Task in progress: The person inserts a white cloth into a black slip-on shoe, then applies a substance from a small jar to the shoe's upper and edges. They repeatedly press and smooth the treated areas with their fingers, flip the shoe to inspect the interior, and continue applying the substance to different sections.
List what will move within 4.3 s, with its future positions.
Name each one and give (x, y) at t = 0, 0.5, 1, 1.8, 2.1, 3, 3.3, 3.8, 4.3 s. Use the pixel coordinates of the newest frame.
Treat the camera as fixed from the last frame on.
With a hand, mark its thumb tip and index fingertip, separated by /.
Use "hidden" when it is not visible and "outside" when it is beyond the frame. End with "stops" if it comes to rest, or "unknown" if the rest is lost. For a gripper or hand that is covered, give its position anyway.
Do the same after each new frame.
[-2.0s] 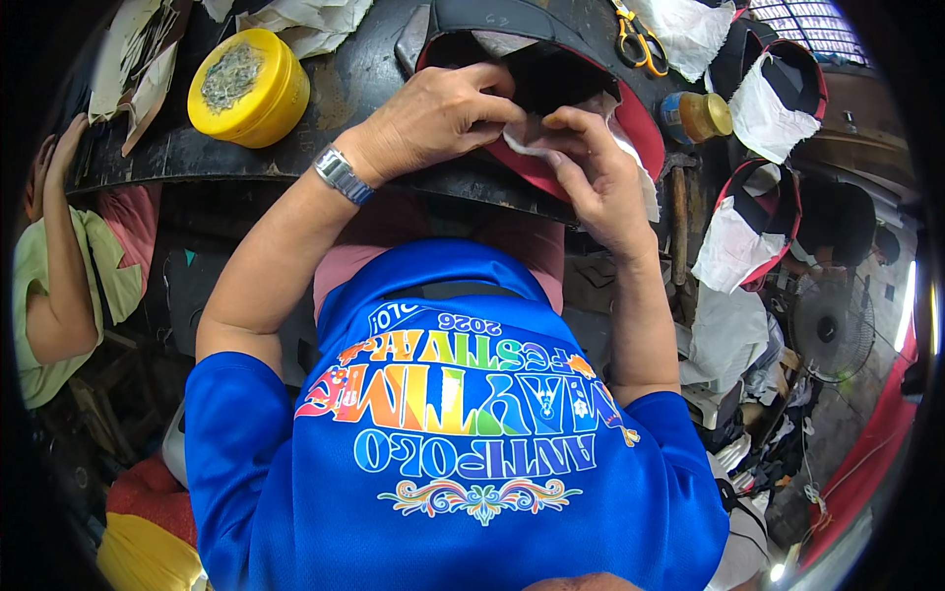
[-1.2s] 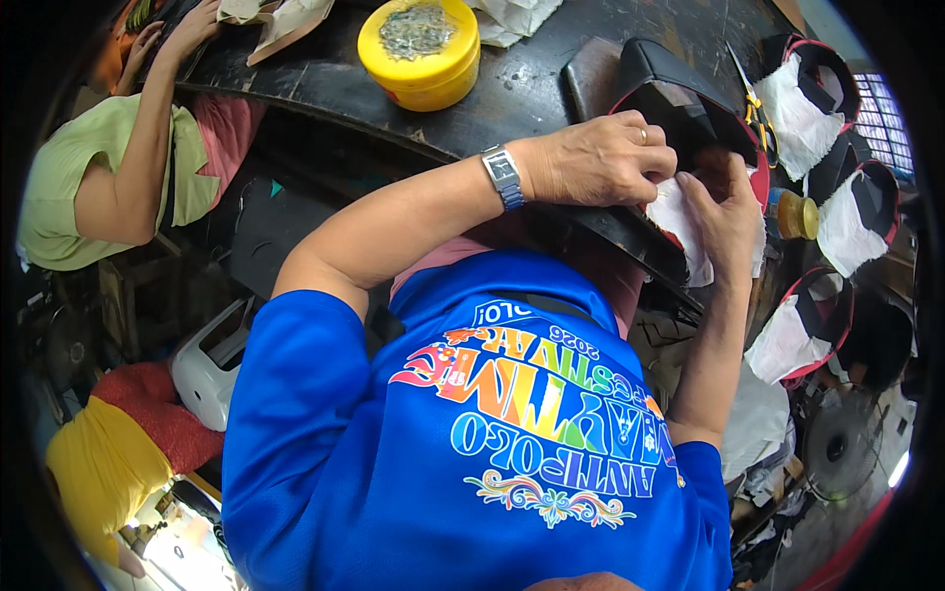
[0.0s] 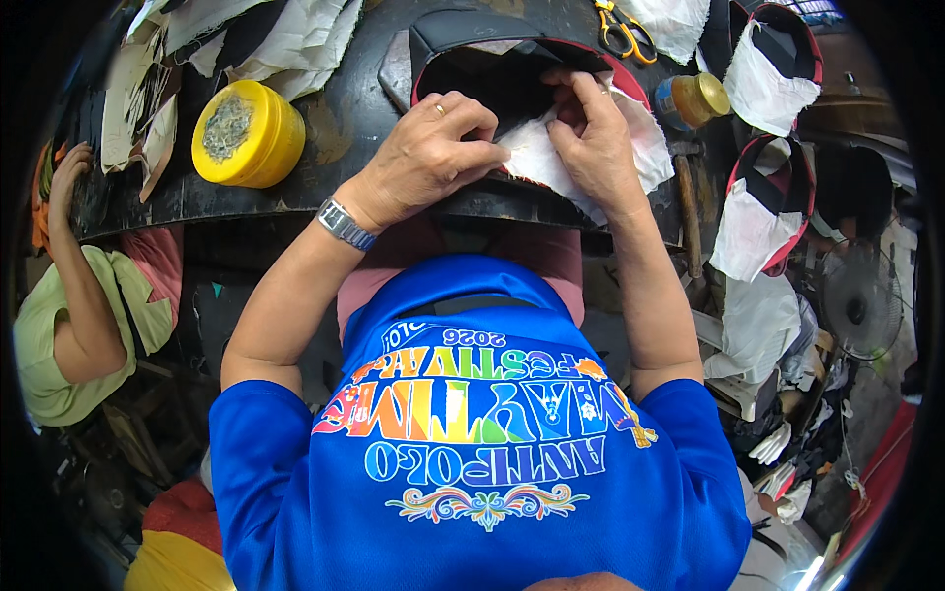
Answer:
left hand: (487, 166)/(506, 152) (486, 167)/(505, 152) (486, 168)/(505, 153) (476, 173)/(495, 153) (495, 166)/(483, 151) (480, 155)/(482, 140) (477, 156)/(478, 145) (500, 200)/(492, 153) (486, 175)/(522, 137)
right hand: (544, 122)/(547, 78) (549, 114)/(555, 76) (526, 129)/(525, 83) (510, 117)/(516, 105) (523, 123)/(519, 96) (525, 119)/(521, 100) (525, 123)/(521, 113) (531, 168)/(520, 134) (598, 100)/(618, 37)

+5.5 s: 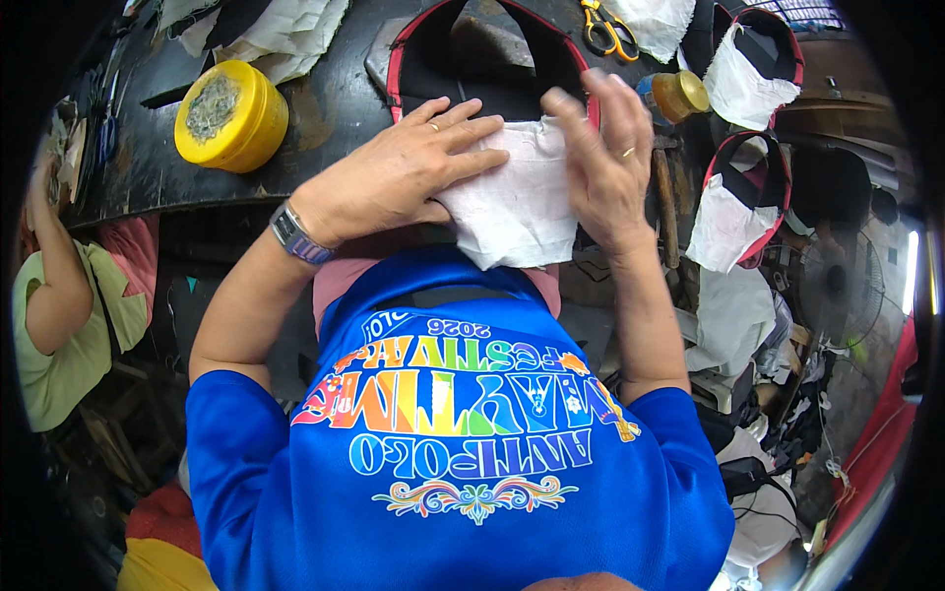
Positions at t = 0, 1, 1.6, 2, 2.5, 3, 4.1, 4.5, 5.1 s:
black shoe upper with red lining: (495, 96) (506, 133) (508, 109) (503, 111) (511, 75) (514, 75) (514, 87) (514, 88) (512, 74)
white cloth piece: (514, 192) (540, 108) (500, 204) (493, 208) (496, 152) (519, 156) (516, 161) (521, 163) (507, 155)
wooden-handled hammer: (664, 186) (664, 186) (664, 186) (664, 186) (664, 186) (664, 186) (664, 167) (677, 158) (522, 102)
left hand: (440, 210)/(511, 152) (478, 133)/(488, 99) (439, 177)/(486, 165) (428, 204)/(486, 190) (439, 131)/(486, 114) (475, 178)/(479, 149) (519, 211)/(552, 125) (519, 208)/(554, 128) (483, 236)/(512, 153)
right hand: (573, 135)/(554, 89) (559, 125)/(549, 114) (558, 179)/(544, 159) (557, 218)/(534, 173) (563, 172)/(532, 124) (548, 205)/(527, 136) (643, 195)/(670, 162) (662, 212)/(684, 174) (536, 147)/(536, 96)

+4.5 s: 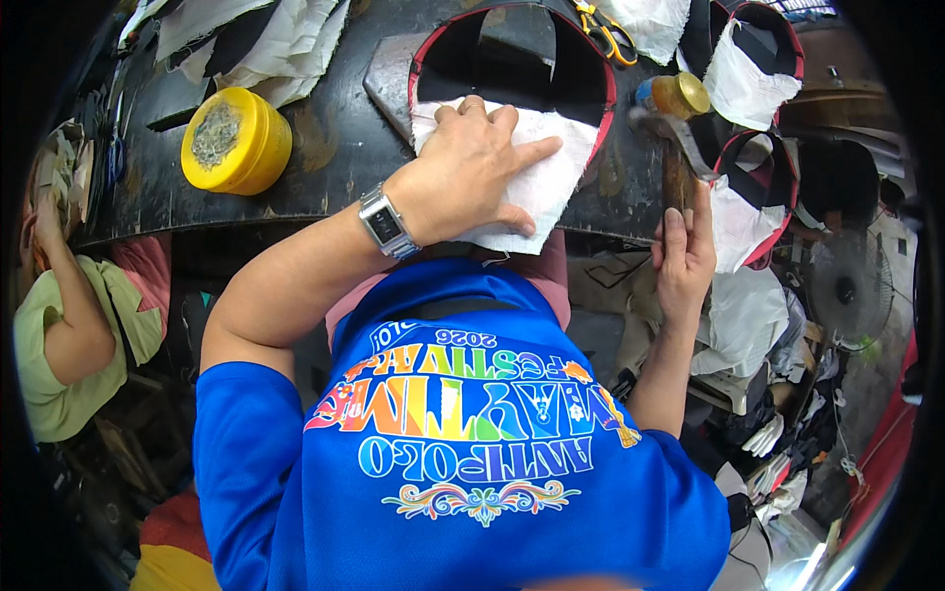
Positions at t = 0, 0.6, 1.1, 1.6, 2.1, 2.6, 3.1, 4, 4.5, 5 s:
black shoe upper with red lining: (512, 100) (509, 87) (507, 87) (504, 86) (501, 86) (509, 90) (510, 93) (531, 93) (476, 140) (481, 143)
white cloth piece: (524, 174) (509, 167) (506, 166) (502, 162) (503, 165) (511, 162) (501, 170) (527, 184) hidden hidden
wooden-handled hammer: (679, 163) (518, 116) (487, 114) (474, 87) (520, 115) (661, 164) (644, 190) stops
left hand: (523, 219)/(554, 139) (488, 249)/(512, 166) (479, 241)/(506, 167) (473, 245)/(501, 169) (465, 165)/(458, 116) (422, 126)/(389, 57) (464, 148)/(427, 83) (476, 176)/(480, 124) (445, 147)/(423, 64) (464, 180)/(456, 86)
right hand: (667, 218)/(688, 178) (536, 159)/(534, 107) (521, 156)/(512, 97) (507, 146)/(495, 90) (543, 148)/(546, 98) (655, 207)/(668, 186) (508, 134)/(527, 77) (468, 140)/(519, 50) (548, 131)/(577, 77) (544, 119)/(532, 95)

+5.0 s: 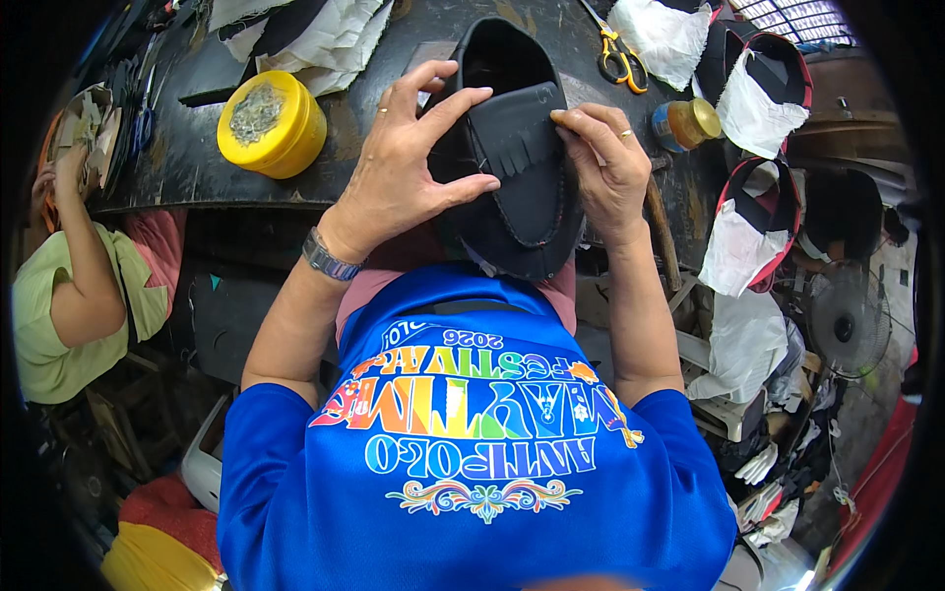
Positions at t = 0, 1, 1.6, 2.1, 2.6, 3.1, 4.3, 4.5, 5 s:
black shoe upper with red lining: (508, 151) (503, 163) (501, 165) (493, 165) (492, 164) (497, 170) (485, 138) (480, 127) (492, 145)
left hand: (489, 185)/(490, 95) (515, 92)/(493, 106) (479, 173)/(480, 143) (435, 133)/(431, 132) (450, 195)/(436, 133) (463, 189)/(470, 154) (466, 130)/(478, 111) (452, 127)/(468, 110) (472, 148)/(491, 124)
right hand: (567, 134)/(558, 110) (586, 153)/(672, 103) (531, 174)/(573, 111) (523, 179)/(548, 121) (514, 171)/(541, 110) (538, 178)/(598, 126) (568, 186)/(600, 118) (495, 277)/(437, 242) (545, 147)/(569, 86)

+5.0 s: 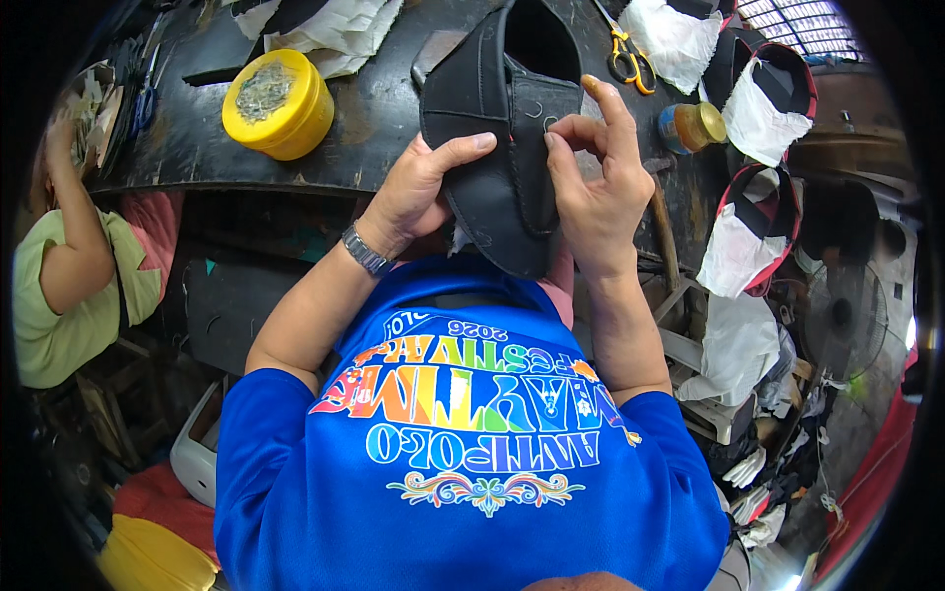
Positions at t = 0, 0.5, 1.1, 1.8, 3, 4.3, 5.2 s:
black shoe upper with red lining: (502, 136) (499, 139) (503, 144) (504, 143) (501, 162) stops
left hand: (481, 138)/(501, 116) (482, 138)/(496, 116) (490, 153)/(502, 126) (487, 151)/(499, 125) (465, 188)/(499, 149) (468, 186)/(503, 150) (463, 176)/(496, 144)
right hand: (555, 141)/(583, 81) (541, 173)/(572, 97) (551, 139)/(561, 89) (573, 130)/(594, 60) (555, 114)/(555, 24) (563, 109)/(581, 24) (606, 103)/(637, 38)

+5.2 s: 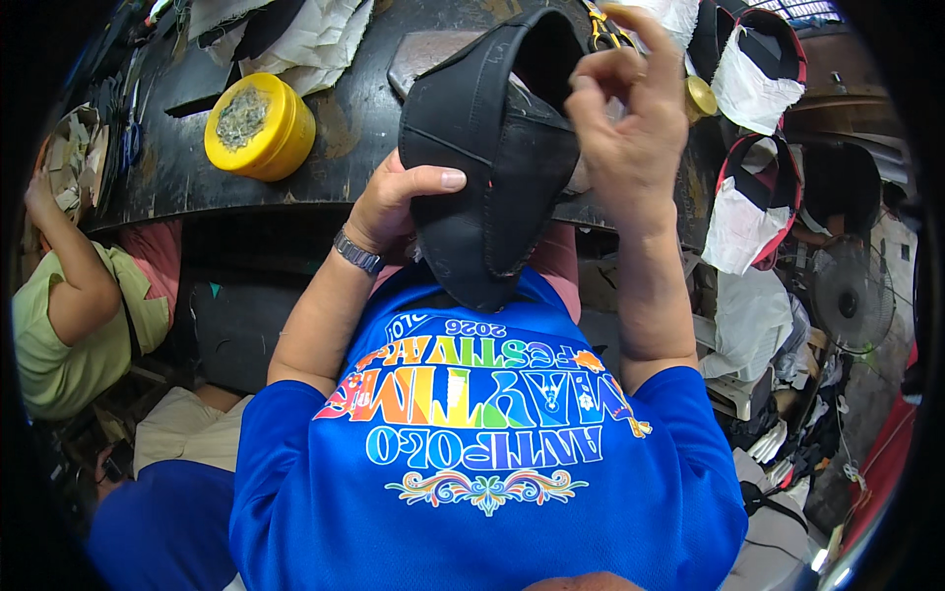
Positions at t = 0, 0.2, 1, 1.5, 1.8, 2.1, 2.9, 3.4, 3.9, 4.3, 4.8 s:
black shoe upper with red lining: (487, 160) (483, 157) (493, 158) (476, 152) (486, 154) (484, 142) (489, 146) (501, 154) (514, 157) (502, 164) (530, 160)
left hand: (449, 178)/(480, 142) (444, 171)/(478, 139) (451, 180)/(484, 145) (414, 161)/(453, 134) (418, 164)/(468, 132) (409, 152)/(498, 100) (412, 144)/(504, 99) (417, 146)/(496, 114) (427, 154)/(501, 125) (419, 156)/(491, 130) (439, 145)/(521, 127)
right hand: (586, 88)/(610, 17) (569, 100)/(608, 22) (573, 95)/(590, 29) (515, 246)/(456, 199) (591, 143)/(606, 69) (571, 149)/(597, 77) (581, 141)/(614, 65) (663, 173)/(701, 114) (607, 172)/(646, 105) (675, 184)/(709, 129) (622, 164)/(655, 97)

